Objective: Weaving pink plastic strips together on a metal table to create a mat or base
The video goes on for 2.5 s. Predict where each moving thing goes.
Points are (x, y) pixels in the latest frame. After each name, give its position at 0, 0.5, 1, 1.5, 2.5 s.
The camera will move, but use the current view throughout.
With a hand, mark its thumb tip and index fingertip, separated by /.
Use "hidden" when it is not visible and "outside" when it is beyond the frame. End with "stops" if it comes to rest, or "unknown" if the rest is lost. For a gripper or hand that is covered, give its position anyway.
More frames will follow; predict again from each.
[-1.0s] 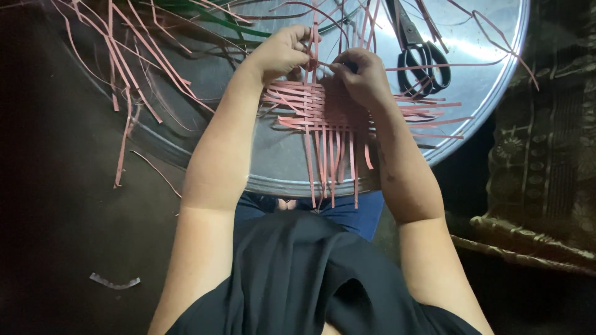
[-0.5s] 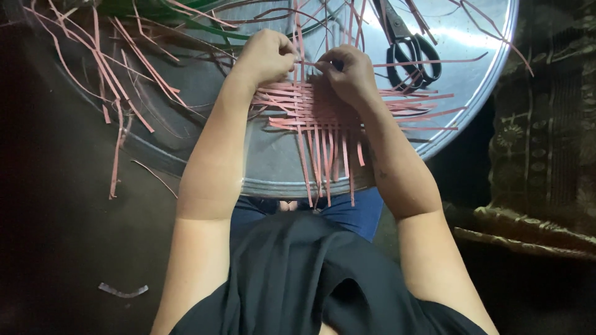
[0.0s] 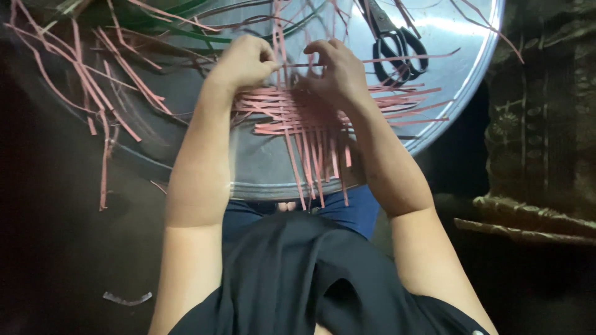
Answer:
single pink plastic strip: (369, 61) (304, 62) (285, 66) (292, 70) (299, 81)
left hand: (275, 64)/(271, 71) (218, 75)/(212, 82) (243, 88)/(251, 74) (292, 94)/(280, 63) (302, 101)/(289, 75)
right hand: (301, 77)/(306, 53) (294, 89)/(318, 40) (293, 84)/(317, 63) (303, 83)/(316, 67) (314, 81)/(320, 81)

